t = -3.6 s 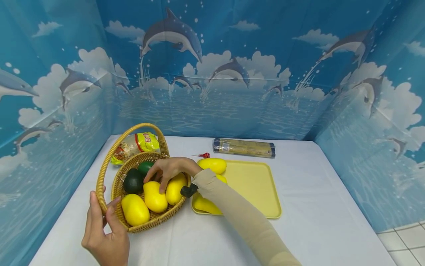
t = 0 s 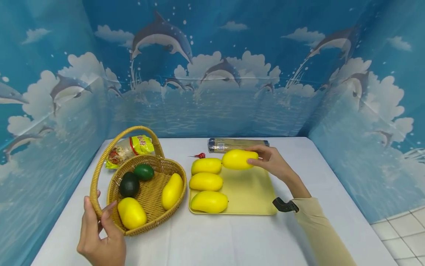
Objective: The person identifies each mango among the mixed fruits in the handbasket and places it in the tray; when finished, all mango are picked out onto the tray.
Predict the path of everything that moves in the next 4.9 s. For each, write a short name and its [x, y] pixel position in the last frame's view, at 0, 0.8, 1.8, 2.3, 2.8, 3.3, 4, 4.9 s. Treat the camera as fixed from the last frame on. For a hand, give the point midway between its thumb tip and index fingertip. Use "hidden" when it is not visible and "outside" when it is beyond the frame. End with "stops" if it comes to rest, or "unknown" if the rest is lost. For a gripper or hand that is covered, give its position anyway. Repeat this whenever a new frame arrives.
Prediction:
yellow mango: [240, 160] [245, 167] stops
right hand: [253, 156] [257, 163] [254, 161] [254, 159] [247, 150] [197, 171] [173, 180] [171, 188]

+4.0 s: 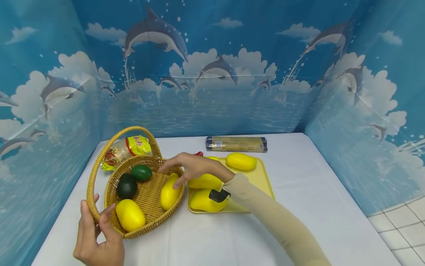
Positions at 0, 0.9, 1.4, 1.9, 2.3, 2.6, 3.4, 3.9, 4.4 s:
yellow mango: [170, 192] [170, 193] [169, 194] [167, 197] [165, 197] [161, 196] [168, 175] [197, 168] [233, 172]
right hand: [171, 181] [170, 188] [172, 191] [171, 192] [168, 192] [164, 190] [176, 168] [205, 160] [240, 164]

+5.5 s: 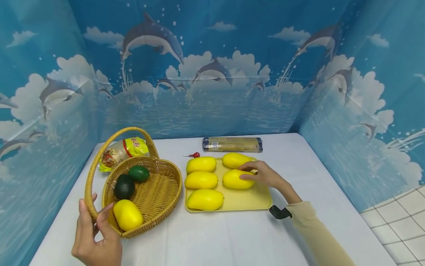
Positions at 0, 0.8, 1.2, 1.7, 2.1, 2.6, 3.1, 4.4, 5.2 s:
right hand: [246, 174] [246, 170] [247, 170] [253, 164] [246, 149] [198, 156] [155, 171] [125, 205] [128, 209]

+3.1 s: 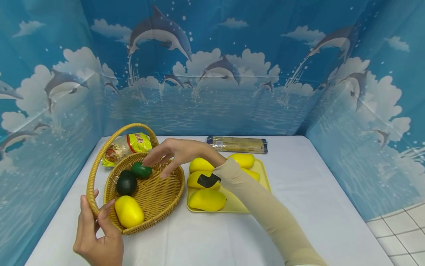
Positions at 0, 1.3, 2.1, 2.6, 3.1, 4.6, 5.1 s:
yellow mango: [129, 211] [130, 211] [129, 211] [134, 206] [142, 203] [206, 177] [234, 181]
right hand: [159, 170] [127, 203] [130, 206] [132, 196] [144, 194] [221, 173] [249, 180]

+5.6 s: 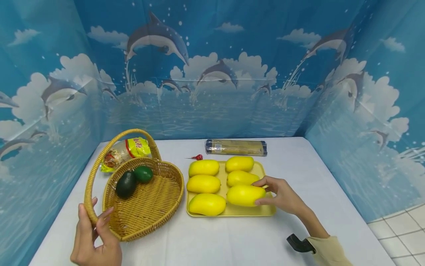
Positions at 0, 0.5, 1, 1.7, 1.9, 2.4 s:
right hand: [260, 195] [258, 199] [257, 199] [259, 198] [263, 198] [268, 186]

